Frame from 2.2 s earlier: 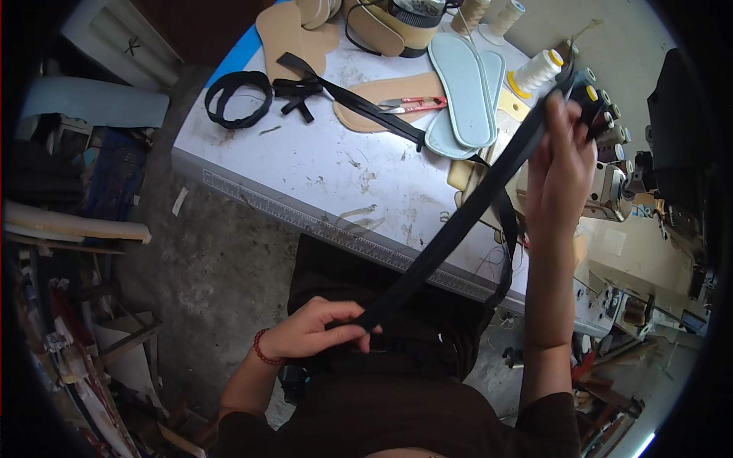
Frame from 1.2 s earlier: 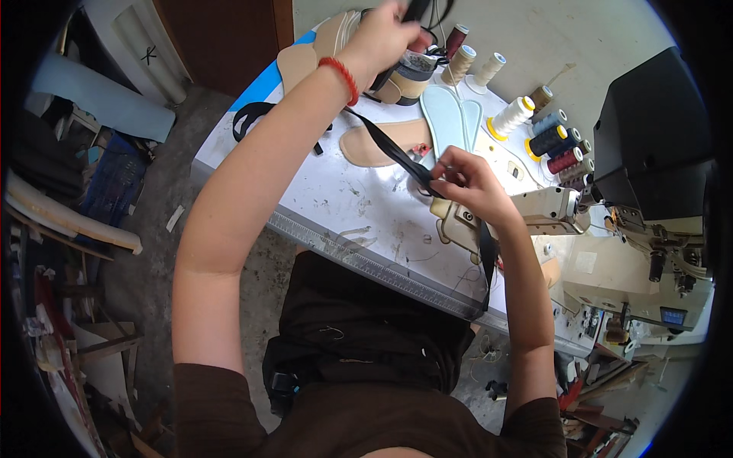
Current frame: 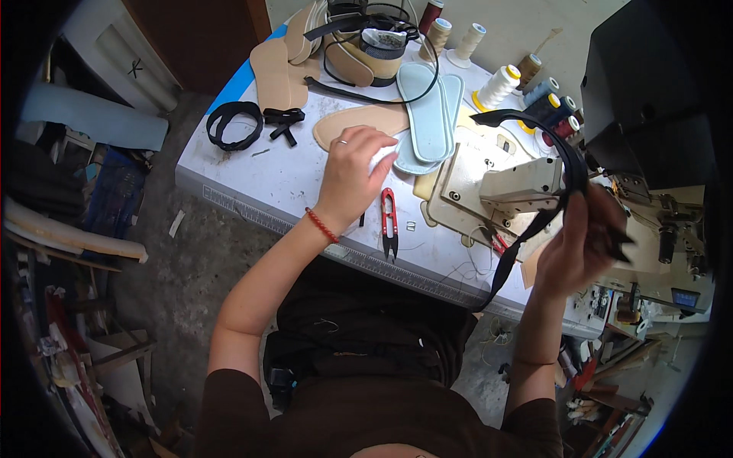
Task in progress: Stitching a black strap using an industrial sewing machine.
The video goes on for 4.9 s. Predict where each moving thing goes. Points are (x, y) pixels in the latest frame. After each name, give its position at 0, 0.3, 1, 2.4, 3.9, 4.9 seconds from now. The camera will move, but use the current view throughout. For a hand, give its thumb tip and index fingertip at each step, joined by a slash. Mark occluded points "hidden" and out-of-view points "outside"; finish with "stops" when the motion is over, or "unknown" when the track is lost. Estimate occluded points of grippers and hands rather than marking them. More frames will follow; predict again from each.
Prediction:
black strap with metal buckle: (428, 89) (428, 89) (428, 89) (428, 89) (428, 89) (414, 56)
plain black strap: (570, 177) (390, 287) (362, 276) (286, 303) (394, 309) hidden
dark red thread snips: (613, 243) (429, 374) (425, 268) (398, 329) hidden (375, 90)
left hand: (395, 155)/(392, 143) (382, 233)/(426, 217) (361, 300)/(377, 310) (180, 251)/(209, 228) (263, 249)/(241, 224) (343, 279)/(346, 279)
right hand: (575, 202)/(590, 185) (422, 333)/(418, 322) (397, 268)/(389, 256) (377, 345)/(374, 337) (449, 331)/(446, 321) (359, 100)/(362, 95)

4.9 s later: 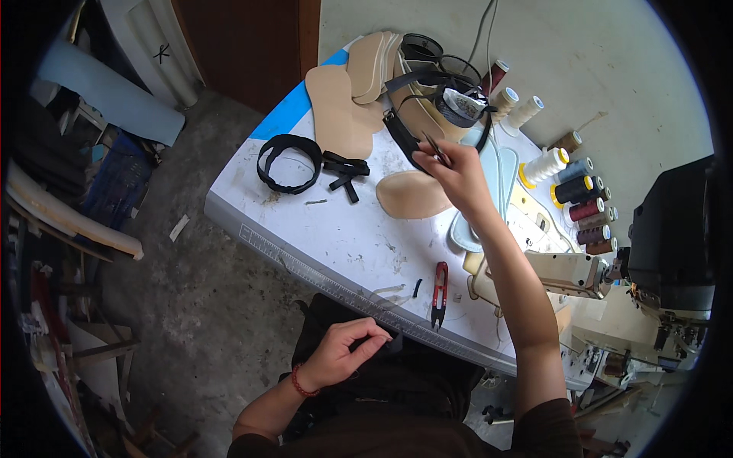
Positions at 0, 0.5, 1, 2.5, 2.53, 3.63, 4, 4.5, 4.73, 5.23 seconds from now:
black strap with metal buckle: (486, 128) (467, 208) (372, 289) (429, 357) (428, 355) (434, 342) (440, 341) (467, 349) (471, 358) (471, 361)
plain black strap: hidden hidden hidden (456, 342) (457, 341) (435, 358) (438, 361) (464, 354) (471, 361) (470, 364)
dark red thread snips: (438, 151) (484, 266) (525, 288) (490, 339) (490, 340) (466, 356) (471, 347) (550, 322) (575, 332) (584, 333)
left hand: (386, 340)/(387, 339) (422, 293)/(428, 273) (189, 254)/(202, 248) (426, 351)/(439, 344) (426, 348)/(439, 341) (427, 339)/(433, 332) (434, 345)/(437, 341) (396, 396)/(399, 393) (365, 393)/(374, 386) (369, 390)/(381, 377)
right hand: (421, 159)/(422, 153) (449, 278)/(445, 266) (502, 293)/(509, 287) (457, 352)/(459, 345) (456, 352)/(459, 345) (435, 363)/(448, 356) (447, 349)/(453, 339) (534, 309)/(541, 304) (567, 316)/(569, 318) (578, 322)/(577, 324)

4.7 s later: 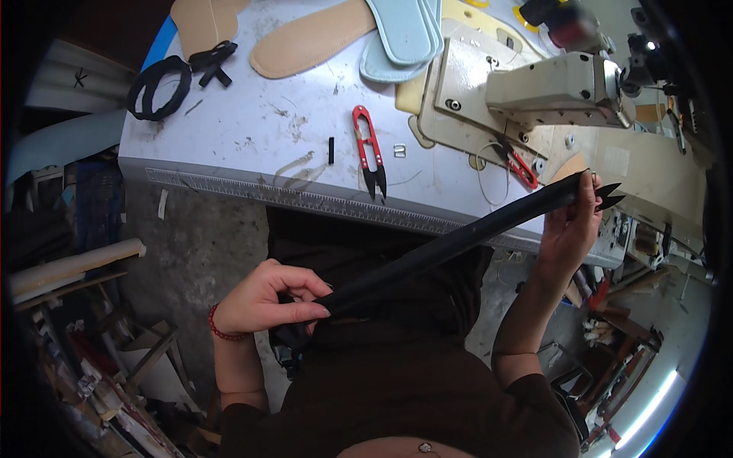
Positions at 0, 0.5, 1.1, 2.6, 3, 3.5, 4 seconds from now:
black strap with metal buckle: (456, 243) (456, 244) (458, 250) (478, 206) (474, 209) (471, 208) (479, 201)
plain black strap: (451, 248) (457, 251) (462, 257) (456, 231) (448, 236) (444, 235) (450, 233)
dark red thread snips: (601, 198) (612, 201) (630, 202) (462, 263) (457, 268) stops
left hand: (320, 313)/(331, 302) (323, 308)/(338, 288) (319, 314)/(338, 289) (400, 294)/(398, 300) (403, 310)/(403, 307) (402, 306)/(401, 304) (408, 302)/(402, 301)
right hand: (586, 174)/(588, 177) (601, 184)/(601, 187) (620, 182)/(618, 196) (425, 258)/(434, 276) (420, 265)/(436, 285) (417, 265)/(437, 284) (419, 266)/(430, 279)

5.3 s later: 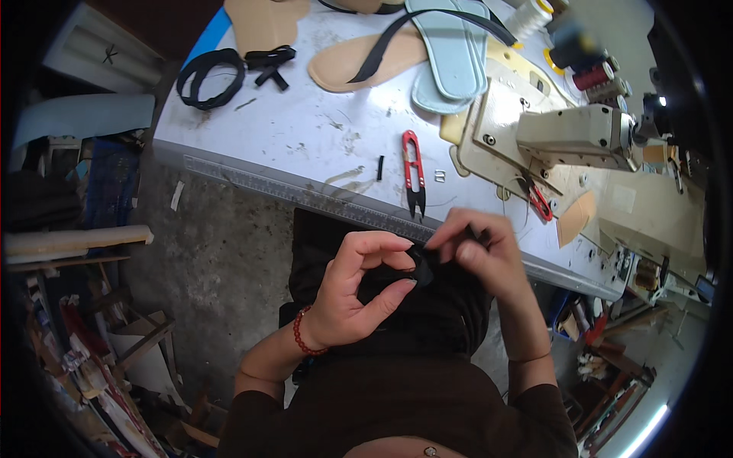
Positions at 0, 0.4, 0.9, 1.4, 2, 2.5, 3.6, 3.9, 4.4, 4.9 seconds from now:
plain black strap: (419, 266) (411, 278) (401, 270) (451, 307) (429, 208) (419, 196) (381, 188) (381, 194) stops
dark red thread snips: (479, 238) (463, 258) (475, 291) (484, 318) (588, 258) (591, 260) (480, 293) (477, 294) (459, 310) (475, 303)
left hand: (406, 287)/(399, 241) (414, 292)/(408, 236) (400, 283)/(392, 219) (445, 323)/(456, 277) (286, 143)/(287, 135) (339, 208)/(325, 152) (425, 316)/(422, 298) (407, 293)/(415, 287) (409, 300)/(415, 290) (415, 308)/(428, 289)
right hand: (446, 251)/(442, 250) (432, 273)/(437, 269) (555, 279)/(562, 284) (455, 323)/(470, 313) (574, 253)/(577, 263) (578, 257)/(583, 267) (456, 311)/(448, 302) (448, 314)/(440, 306) (429, 306)/(430, 300) (443, 316)/(444, 306)

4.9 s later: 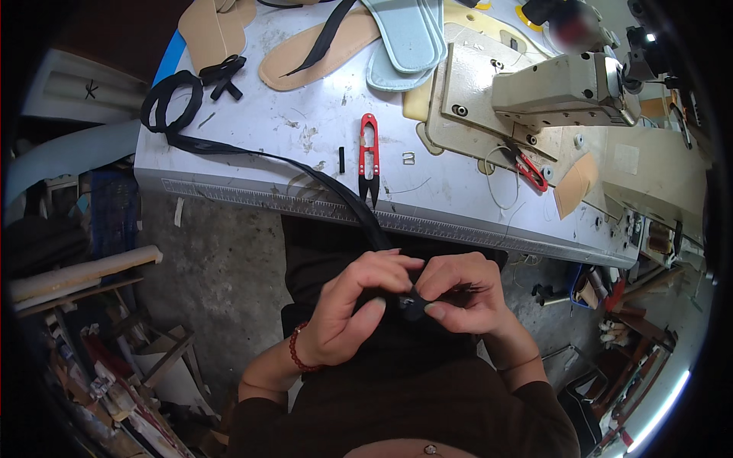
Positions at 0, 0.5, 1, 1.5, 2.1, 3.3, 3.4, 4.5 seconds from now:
plain black strap: (341, 190) (341, 190) (336, 183) (327, 160) (295, 150) (295, 148) (294, 146) (334, 173)
dark red thread snips: (460, 293) (451, 264) (431, 145) (433, 139) (382, 148) (378, 144) (378, 145) (425, 194)
small metal buckle: (409, 158) (409, 158) (409, 158) (390, 147) (351, 161) (349, 166) (349, 165) (384, 222)
small black keeper loop: (341, 159) (341, 159) (341, 159) (341, 159) (340, 162) (348, 166) (349, 167) (387, 225)
left hand: (390, 305)/(406, 283) (394, 313)/(405, 278) (365, 279)/(364, 264) (343, 213)/(349, 189) (337, 172)/(329, 164) (343, 176)/(337, 167) (345, 176)/(339, 168) (382, 231)/(382, 225)
right hand: (426, 309)/(426, 299) (424, 283)/(415, 274) (419, 159)/(422, 143) (412, 149)/(415, 140) (374, 157)/(368, 148) (369, 153)/(368, 147) (369, 153)/(369, 148) (400, 214)/(398, 205)

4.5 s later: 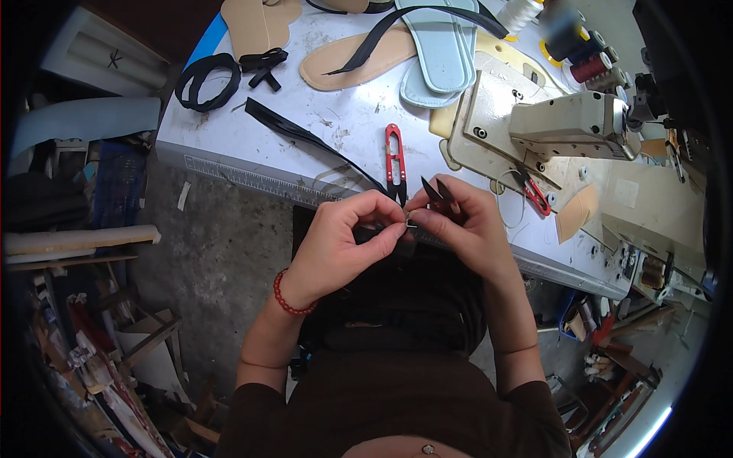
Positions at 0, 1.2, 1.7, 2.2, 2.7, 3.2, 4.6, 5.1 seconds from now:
plain black strap: (361, 172) (378, 187) (374, 185) (382, 191) (389, 194) stops
dark red thread snips: (443, 203) (461, 257) (452, 261) (454, 265) (468, 253) (470, 239) (471, 268) (469, 273)
small metal buckle: (409, 220) (424, 254) (417, 252) (416, 261) (446, 270) (442, 255) (433, 277) (438, 278)
left hand: (399, 232)/(399, 226) (403, 261)/(404, 242) (401, 260)/(402, 248) (404, 269)/(409, 259) (404, 272)/(411, 255) (397, 290)/(399, 279) (416, 281)/(415, 268) (421, 282)/(420, 271)
right hand: (418, 218)/(416, 209) (427, 262)/(433, 249) (422, 260)/(431, 249) (424, 269)/(432, 259) (438, 280)/(442, 271) (441, 263)/(444, 255) (438, 288)/(446, 277) (437, 291)/(443, 275)

